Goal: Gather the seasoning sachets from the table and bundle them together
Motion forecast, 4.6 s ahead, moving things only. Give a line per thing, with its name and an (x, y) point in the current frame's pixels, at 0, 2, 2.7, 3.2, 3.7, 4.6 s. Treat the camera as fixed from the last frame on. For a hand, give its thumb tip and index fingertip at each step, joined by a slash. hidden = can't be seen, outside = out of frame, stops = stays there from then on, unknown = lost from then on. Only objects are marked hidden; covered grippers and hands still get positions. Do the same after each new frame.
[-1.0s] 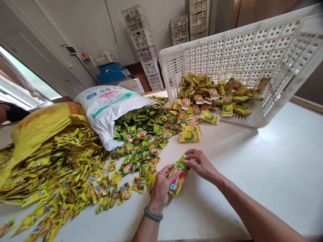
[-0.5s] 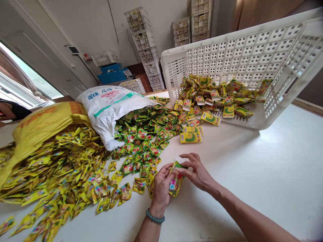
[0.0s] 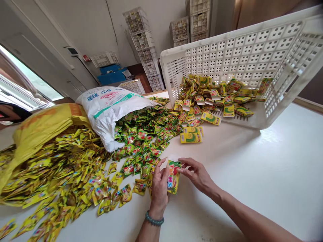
small yellow-green printed box: (173, 177) (170, 188) (173, 187) (141, 206) hidden hidden
small yellow-green printed box: (190, 138) (190, 138) (190, 138) (190, 138) (181, 160) (156, 178)
left hand: (169, 166)/(166, 160) (172, 171)/(173, 168) (172, 171)/(168, 168) (154, 190)/(149, 181) (156, 192)/(152, 172) (155, 178)/(155, 172)
right hand: (178, 168)/(176, 161) (175, 180)/(173, 176) (171, 175)/(169, 165) (170, 172)/(166, 159) (182, 167)/(182, 161) (168, 150)/(170, 147)

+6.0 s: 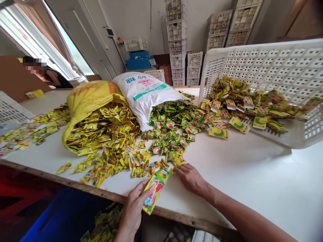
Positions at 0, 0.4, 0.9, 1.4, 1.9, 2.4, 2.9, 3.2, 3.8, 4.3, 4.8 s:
small yellow-green printed box: (154, 192) (174, 187) (177, 186) (178, 186) (179, 175) (180, 183) (182, 188) (182, 188) (181, 189) (159, 191) hidden
yellow seasoning sachet: (178, 165) (187, 173) (184, 166) hidden hidden hidden hidden hidden hidden hidden hidden
left hand: (156, 185)/(155, 179) (177, 181)/(175, 173) (180, 178)/(178, 169) (181, 176)/(179, 168) (175, 165)/(171, 157) (181, 172)/(175, 164) (182, 175)/(175, 168) (181, 175)/(178, 168) (178, 174)/(178, 167) (166, 176)/(163, 170) unknown
right hand: (179, 173)/(173, 172) (185, 170)/(186, 169) (185, 172)/(183, 164) (182, 169)/(180, 163) (192, 163)/(191, 158) (185, 168)/(179, 161) (184, 169)/(184, 173) (184, 169)/(183, 174) (185, 173)/(180, 175) (179, 176)/(174, 169) (213, 141)/(211, 137)

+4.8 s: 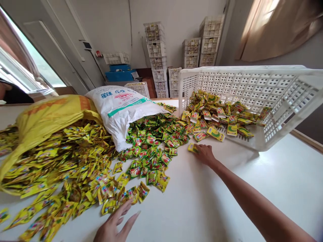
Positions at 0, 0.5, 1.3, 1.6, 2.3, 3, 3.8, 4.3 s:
small yellow-green printed box: (194, 148) (163, 197) (151, 211) (152, 213) (134, 221) (149, 219) (144, 227) (148, 231)
yellow seasoning sachet: hidden hidden (162, 181) (162, 190) (147, 194) hidden hidden hidden
green seasoning sachet: hidden hidden hidden (150, 178) (156, 179) (160, 190) hidden hidden
right hand: (194, 153)/(192, 149) (163, 178)/(168, 180) (162, 186)/(169, 185) (161, 194)/(172, 190) (156, 180)/(157, 176) (154, 194)/(162, 193) (156, 198)/(156, 194) (156, 204)/(156, 208)

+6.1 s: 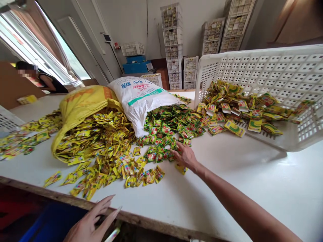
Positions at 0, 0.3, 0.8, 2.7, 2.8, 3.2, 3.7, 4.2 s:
small yellow-green printed box: hidden hidden hidden hidden hidden (210, 160) (210, 162) (204, 184)
small yellow-green printed box: hidden hidden hidden (231, 150) (239, 150) (237, 156) stops
small yellow-green printed box: hidden hidden hidden (238, 122) (236, 129) (229, 136) stops
green seasoning sachet: (186, 143) (188, 151) (199, 167) hidden (220, 141) (225, 161) (237, 161) (220, 169)
left hand: (122, 204)/(118, 196) (159, 177)/(159, 178) (186, 165)/(180, 165) unknown
right hand: (172, 152)/(173, 146) (189, 150)/(185, 148) (195, 164)/(196, 164) (221, 136)/(222, 135) (217, 145)/(216, 144) (224, 160)/(222, 160) (235, 159)/(233, 158) (216, 170)/(214, 169)

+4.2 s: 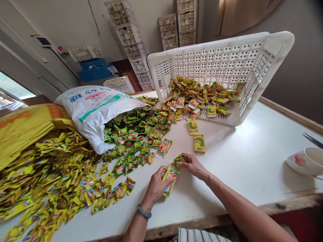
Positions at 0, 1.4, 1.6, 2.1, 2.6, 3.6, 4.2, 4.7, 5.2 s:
small yellow-green printed box: (170, 180) (134, 209) (134, 203) (132, 215) (135, 213) hidden hidden hidden hidden
small yellow-green printed box: (165, 147) (165, 147) (165, 147) (165, 147) (165, 147) (165, 147) (158, 171) (112, 216) (127, 212)
yellow seasoning sachet: hidden hidden hidden hidden hidden (128, 186) (128, 186) (121, 191) (149, 181)
left hand: (175, 178)/(171, 172) (137, 193)/(134, 187) (136, 195)/(133, 186) (132, 196)/(132, 190) (133, 198)/(133, 192) unknown
right hand: (177, 164)/(178, 162) (138, 194)/(142, 196) (140, 191)/(142, 186) (134, 197)/(138, 197) (137, 193)/(139, 194) (138, 175)/(138, 167) (156, 180)/(164, 171) (129, 190)/(128, 196) (146, 183)/(147, 178)

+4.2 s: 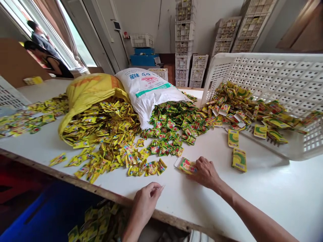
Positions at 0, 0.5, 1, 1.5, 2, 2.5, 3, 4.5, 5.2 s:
small yellow-green printed box: (187, 166) (146, 185) (157, 188) (160, 190) (161, 190) (159, 188) (160, 183) (161, 192) (161, 188)
yellow seasoning sachet: (161, 166) (155, 167) (179, 171) (171, 175) (170, 175) hidden hidden hidden hidden
green seasoning sachet: hidden hidden hidden hidden hidden (177, 151) (172, 151) (168, 173) (165, 176)
left hand: (165, 187)/(163, 190) (146, 177)/(144, 173) (160, 178)/(161, 174) (162, 181)/(163, 176) (162, 181)/(164, 177) (162, 179)/(164, 174) (162, 176)/(162, 173) (164, 184)/(165, 179) (163, 185)/(165, 180)
right hand: (187, 174)/(195, 169) (162, 170)/(160, 176) (177, 172)/(179, 168) (168, 172)/(172, 171) (169, 178)/(171, 176) (162, 167)/(160, 169) (172, 150)/(171, 154) (165, 172)/(169, 172) (167, 176)/(171, 180)

